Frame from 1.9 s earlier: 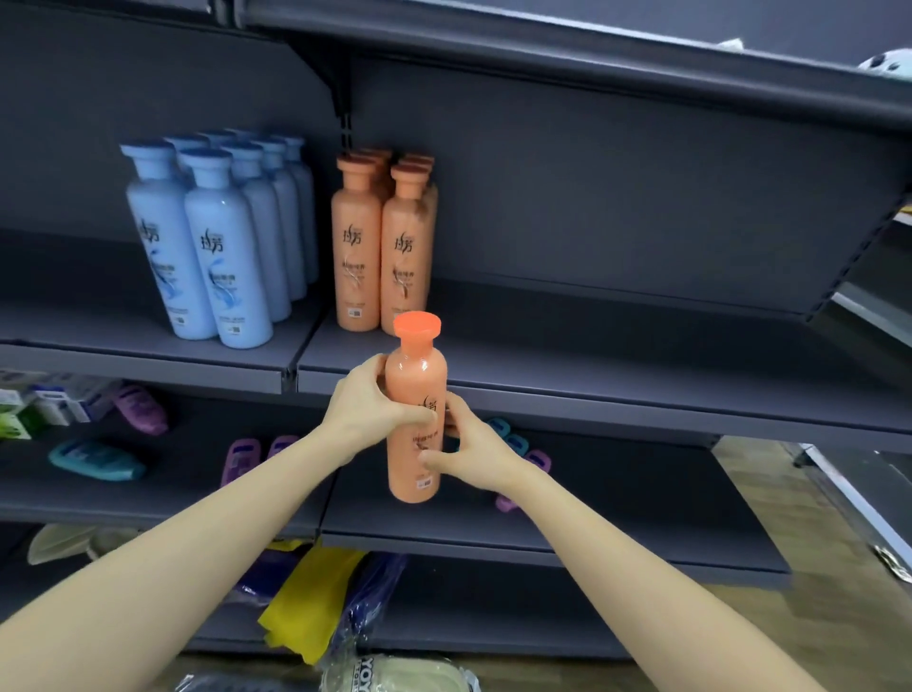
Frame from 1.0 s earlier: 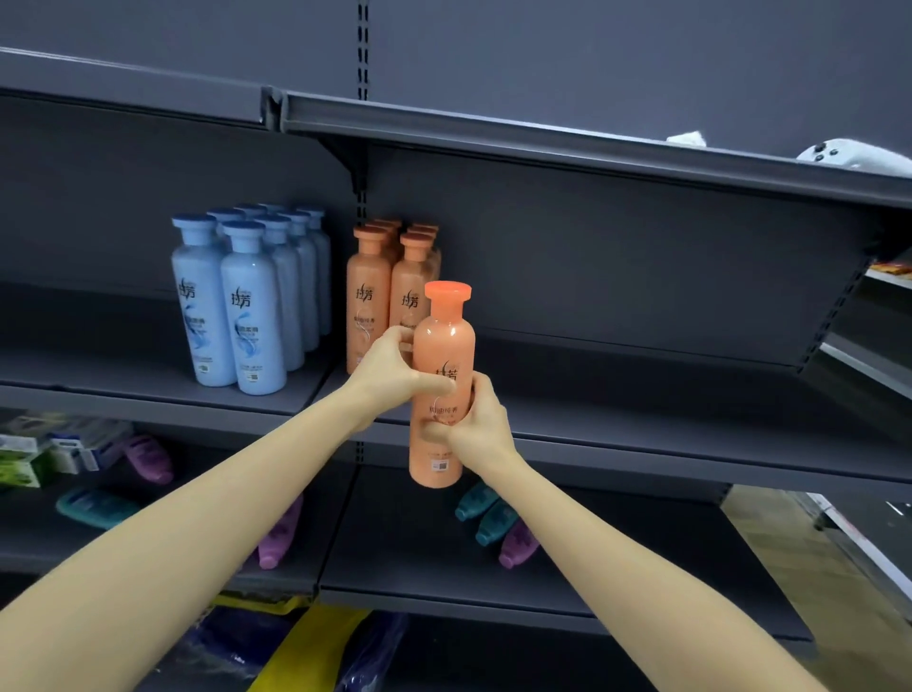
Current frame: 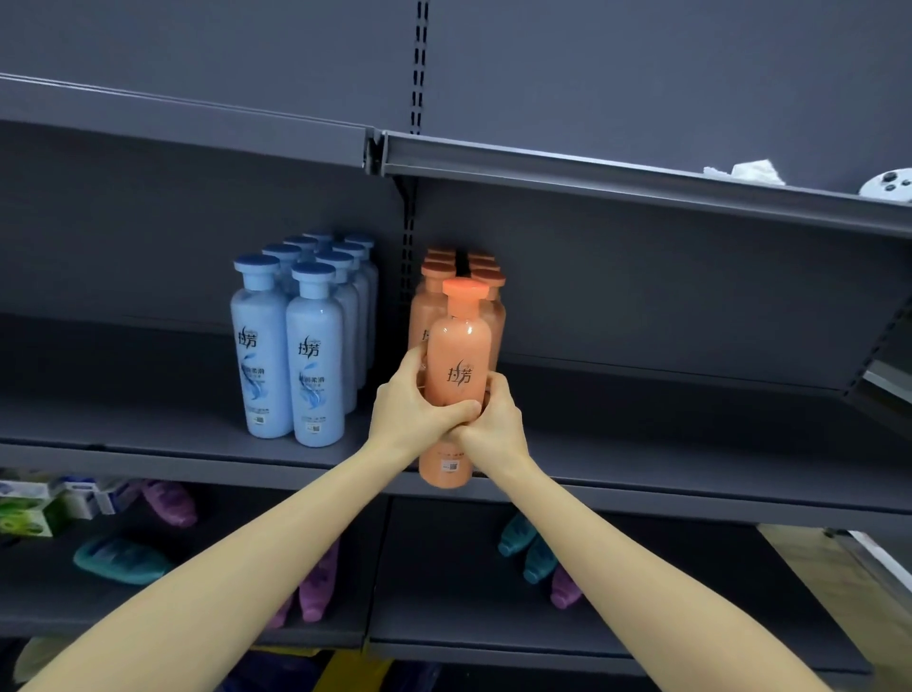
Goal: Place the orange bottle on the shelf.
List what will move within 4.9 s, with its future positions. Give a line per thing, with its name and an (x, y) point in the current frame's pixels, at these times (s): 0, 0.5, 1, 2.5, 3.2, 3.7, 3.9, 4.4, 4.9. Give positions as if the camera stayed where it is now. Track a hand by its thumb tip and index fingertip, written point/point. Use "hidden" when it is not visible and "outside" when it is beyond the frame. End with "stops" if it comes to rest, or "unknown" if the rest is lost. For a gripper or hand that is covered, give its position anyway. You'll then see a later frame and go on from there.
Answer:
orange shampoo bottle: (457, 382) (441, 359) (439, 361) (428, 361) stops
left hand: (477, 405)/(447, 347) (463, 380)/(430, 326) (461, 384)/(426, 330) (432, 421)/(413, 373) (433, 416)/(411, 367) (431, 417)/(410, 368) (432, 417)/(411, 369) (429, 416)/(410, 368) (418, 424)/(402, 379)
right hand: (432, 421)/(463, 376) (421, 428)/(454, 375) (416, 433)/(447, 399) (409, 432)/(432, 398) (410, 433)/(434, 400) (407, 433)/(434, 398) (410, 435)/(437, 399) (420, 428)/(437, 402) (450, 443)/(444, 414)

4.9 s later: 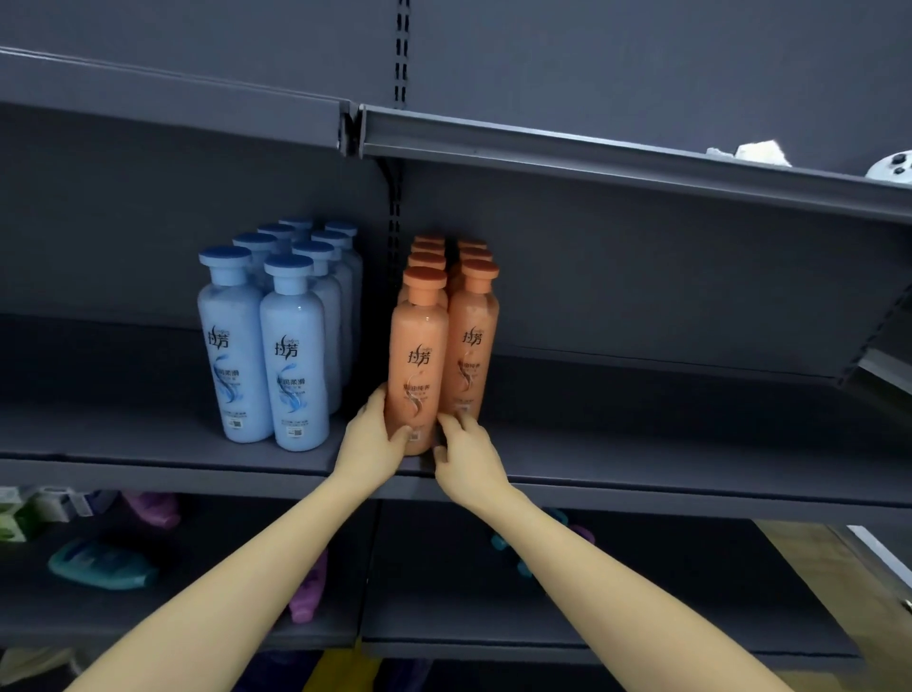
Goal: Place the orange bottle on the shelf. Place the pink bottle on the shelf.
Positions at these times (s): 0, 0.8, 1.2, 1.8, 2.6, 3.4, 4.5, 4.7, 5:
orange shampoo bottle: (418, 362) (471, 365) stops
small pink bottle: (309, 588) (309, 588) (309, 588) (309, 588) (309, 588) (309, 588) (309, 588) (309, 588) (305, 566)
left hand: (407, 425)/(389, 378) (337, 579)/(315, 541) outside outside outside (241, 669)/(233, 640) (299, 621)/(299, 588) (304, 619)/(304, 584) (299, 624)/(305, 593)
right hand: (441, 444)/(434, 413) (401, 560)/(379, 519) (284, 687)/(258, 645) outside outside/(134, 651) (321, 638)/(319, 606) (318, 601)/(322, 594) (315, 594)/(323, 603) (301, 602)/(314, 608)

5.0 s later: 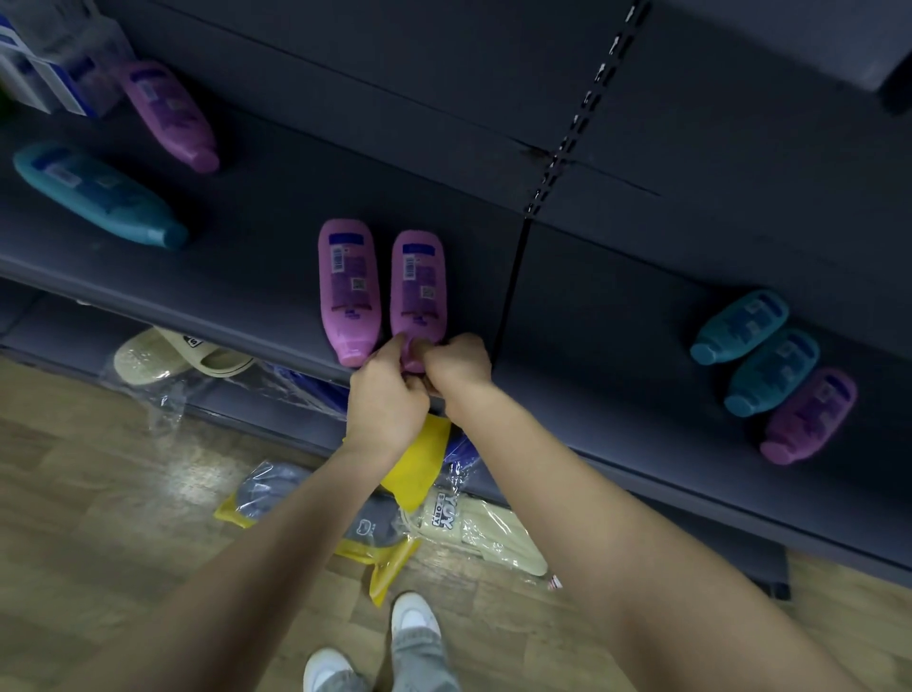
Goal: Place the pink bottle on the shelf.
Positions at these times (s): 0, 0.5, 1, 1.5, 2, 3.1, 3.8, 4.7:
small pink bottle: (419, 298) (423, 288) (428, 328) (467, 351) (515, 351) hidden hidden hidden
left hand: (398, 376)/(409, 335) (400, 386)/(404, 321) (397, 410)/(395, 338) (393, 406)/(390, 298) (444, 406)/(450, 213) unknown
right hand: (400, 345)/(416, 356) (418, 326)/(420, 335) (464, 339)/(455, 356) (509, 328)/(501, 360) (594, 275)/(562, 360) unknown

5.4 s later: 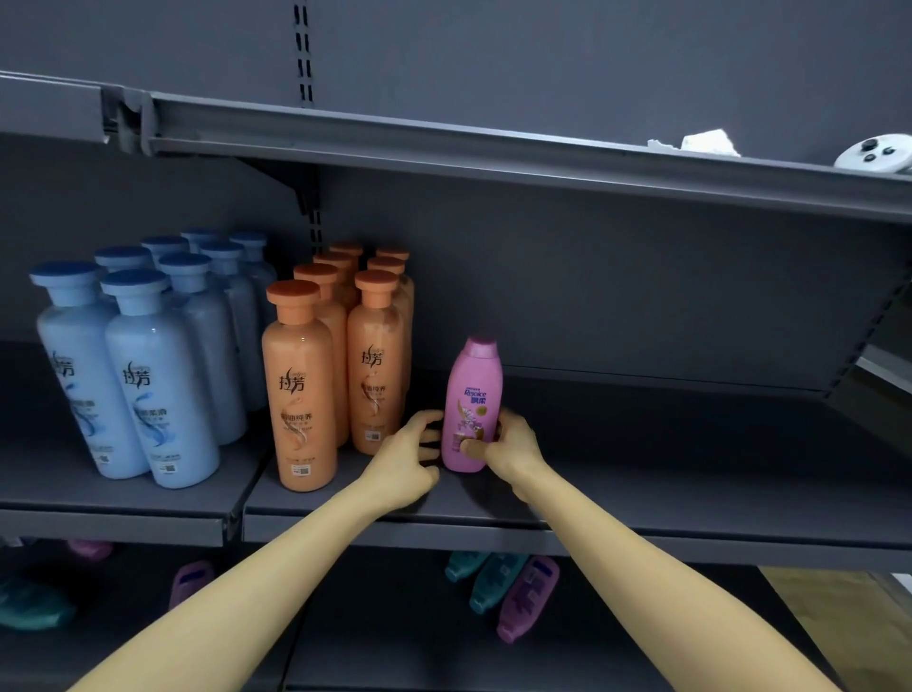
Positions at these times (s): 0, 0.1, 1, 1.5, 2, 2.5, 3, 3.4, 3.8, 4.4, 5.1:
left hand: (431, 472)/(444, 414) (430, 471)/(443, 412) (438, 485)/(440, 404) (438, 483)/(437, 405) (442, 476)/(439, 407) (427, 475)/(418, 438) (319, 584)/(314, 527) outside/(233, 673) outside outside outside/(448, 682)
right hand: (460, 449)/(471, 416) (457, 448)/(469, 416) (463, 453)/(469, 412) (462, 451)/(471, 413) (461, 453)/(471, 420) (479, 474)/(495, 452) (417, 576)/(439, 541) outside/(406, 681) outside outside outside

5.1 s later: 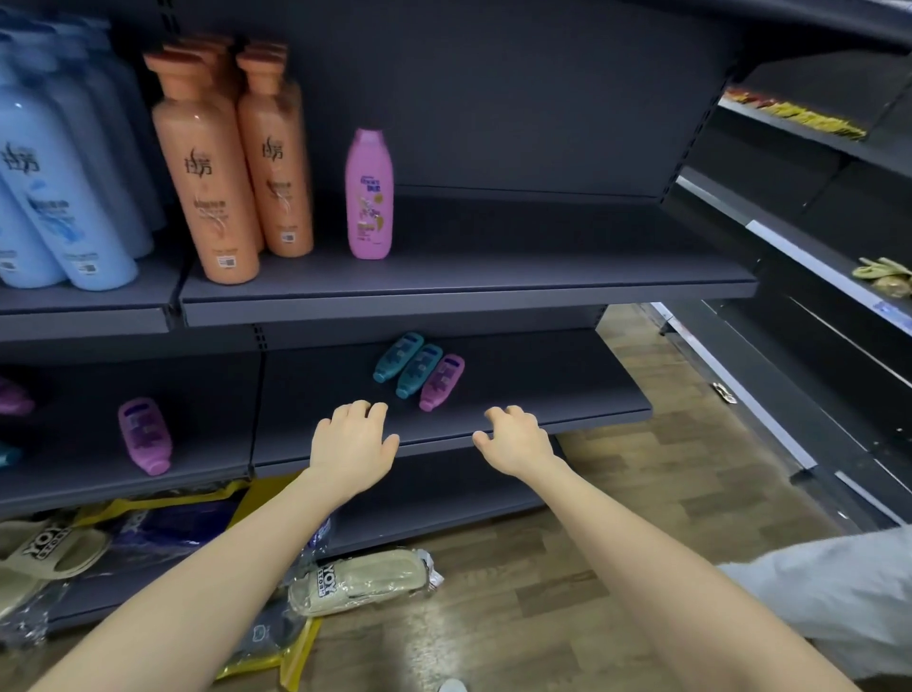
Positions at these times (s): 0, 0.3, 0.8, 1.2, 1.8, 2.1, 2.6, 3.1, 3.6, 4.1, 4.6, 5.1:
left hand: (396, 428)/(382, 399) (422, 409)/(408, 383) (465, 391)/(450, 372) (486, 388)/(469, 371) (480, 392)/(464, 376) (465, 408)/(450, 391) (439, 425)/(425, 413) (425, 420)/(413, 408) (432, 415)/(424, 401) (435, 407)/(430, 398) (431, 404)/(432, 399) (428, 406)/(433, 401)
right hand: (478, 428)/(488, 413) (493, 410)/(500, 395) (520, 391)/(523, 378) (536, 388)/(539, 378) (530, 395)/(533, 384) (512, 409)/(518, 399) (483, 427)/(491, 415) (460, 424)/(465, 412) (452, 409)/(452, 399) (429, 402)/(433, 404) (425, 400)/(440, 406) (431, 410)/(431, 405)

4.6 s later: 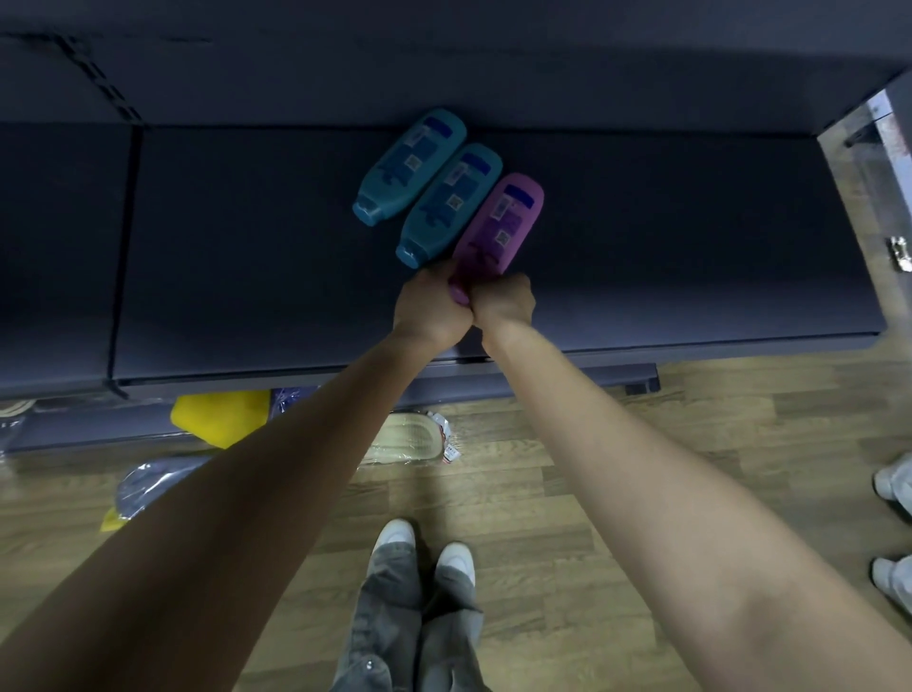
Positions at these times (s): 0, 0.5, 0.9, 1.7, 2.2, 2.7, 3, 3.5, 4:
small pink bottle: (497, 237) (497, 243) (502, 291) (575, 427) (580, 408) hidden hidden hidden hidden
left hand: (461, 292)/(466, 277) (454, 301)/(466, 286) (470, 345)/(482, 299) (559, 469)/(571, 379) (718, 499)/(660, 405) unknown
right hand: (451, 279)/(479, 288) (460, 305)/(461, 297) (489, 315)/(479, 324) (618, 436)/(608, 515) outside unknown

